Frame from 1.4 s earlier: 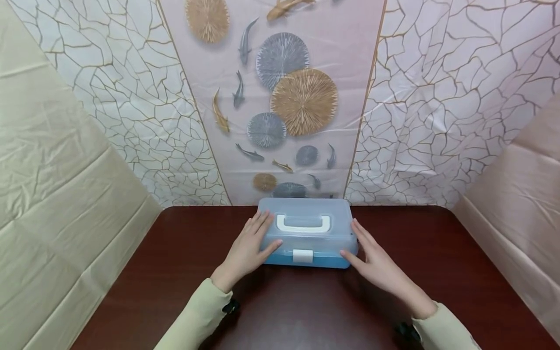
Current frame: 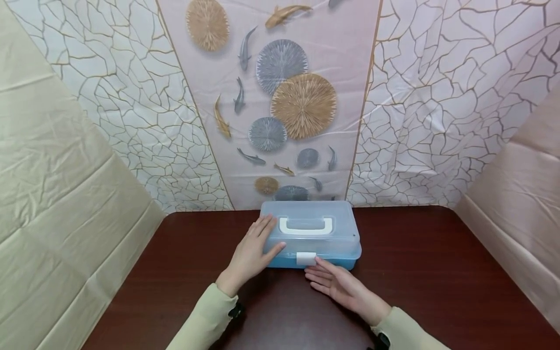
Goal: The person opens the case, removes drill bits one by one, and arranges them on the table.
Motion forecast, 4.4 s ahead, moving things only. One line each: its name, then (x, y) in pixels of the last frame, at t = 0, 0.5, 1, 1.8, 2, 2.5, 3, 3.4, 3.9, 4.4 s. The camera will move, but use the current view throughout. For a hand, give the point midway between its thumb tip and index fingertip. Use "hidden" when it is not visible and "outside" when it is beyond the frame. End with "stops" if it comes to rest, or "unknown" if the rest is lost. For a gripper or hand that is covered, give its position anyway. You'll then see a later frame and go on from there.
blue plastic case with clear lid: (308, 238) (309, 237) (309, 237) (309, 237) (309, 236) (309, 237) (313, 246) (316, 260) (317, 264) (318, 267)
right hand: (320, 259) (315, 259) (316, 258) (316, 257) (315, 262) (311, 274) (314, 288) (319, 307) (320, 314) (323, 318)

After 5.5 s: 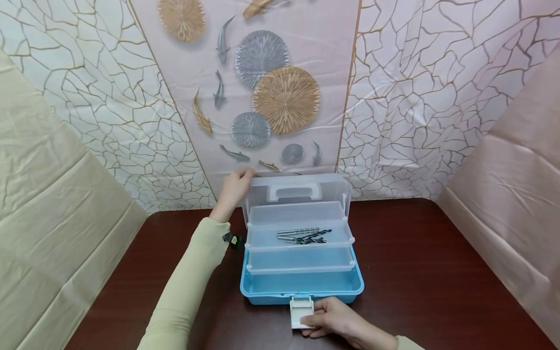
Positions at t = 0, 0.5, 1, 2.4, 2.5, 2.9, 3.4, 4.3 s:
left hand: (259, 170) (257, 177) (260, 190) (256, 198) (252, 194) (251, 194) (262, 235) (264, 270)
right hand: (306, 318) (306, 318) (308, 328) (309, 334) (309, 334) (308, 333) stops

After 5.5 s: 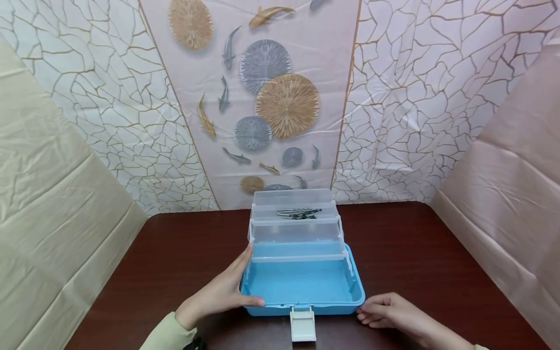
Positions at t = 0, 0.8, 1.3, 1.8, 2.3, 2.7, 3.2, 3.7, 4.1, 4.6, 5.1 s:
black and silver drill bit: hidden hidden hidden hidden hidden hidden (295, 214) (296, 207) (307, 197) (340, 189) (367, 199)
right hand: (364, 308) (367, 208) (340, 184) (312, 198) (306, 212) (306, 215) (306, 214) (308, 203) (319, 194) (351, 188) (379, 197)

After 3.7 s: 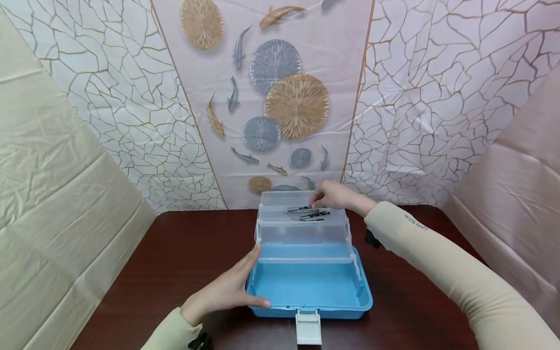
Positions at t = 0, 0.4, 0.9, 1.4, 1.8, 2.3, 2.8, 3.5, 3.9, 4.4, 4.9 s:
black and silver drill bit: (304, 208) (315, 199) (349, 191) (376, 201) (382, 209) (384, 223) (387, 232) (383, 250) (380, 253) (371, 251) (368, 249)
right hand: (316, 205) (327, 195) (360, 190) (389, 200) (394, 210) (395, 222) (400, 232) (398, 255) (391, 259) (380, 257) (378, 252)

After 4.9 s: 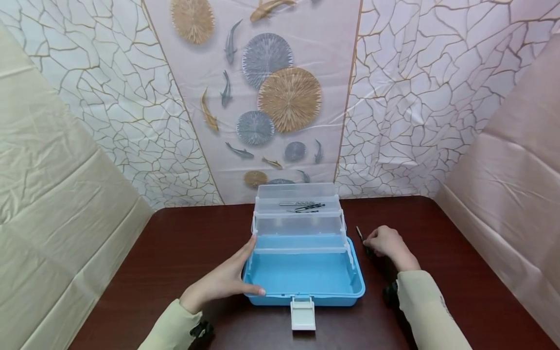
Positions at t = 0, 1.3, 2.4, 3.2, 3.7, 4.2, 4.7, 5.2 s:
black and silver drill bit: hidden hidden (305, 209) (304, 209) (319, 198) (350, 197) (366, 212) (368, 225)
right hand: (371, 242) (320, 201) (317, 208) (320, 205) (336, 196) (367, 197) (381, 214) (385, 228)

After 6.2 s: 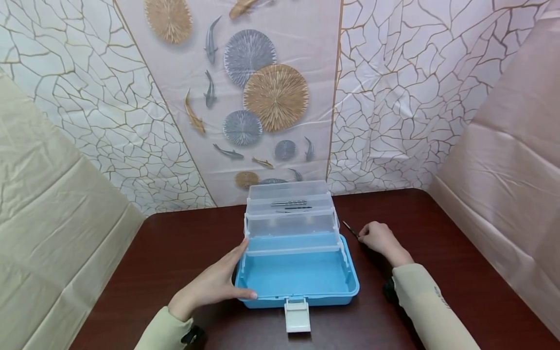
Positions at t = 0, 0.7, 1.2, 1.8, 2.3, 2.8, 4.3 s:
blue plastic case with clear lid: (294, 253) (287, 255) (283, 257) hidden hidden hidden (282, 258)
black and silver drill bit: (353, 231) (349, 233) (347, 237) stops
left hand: (259, 262) (250, 264) (247, 266) unknown
right hand: (365, 238) (358, 239) (355, 244) (354, 246) (356, 236) (357, 229) (305, 198)

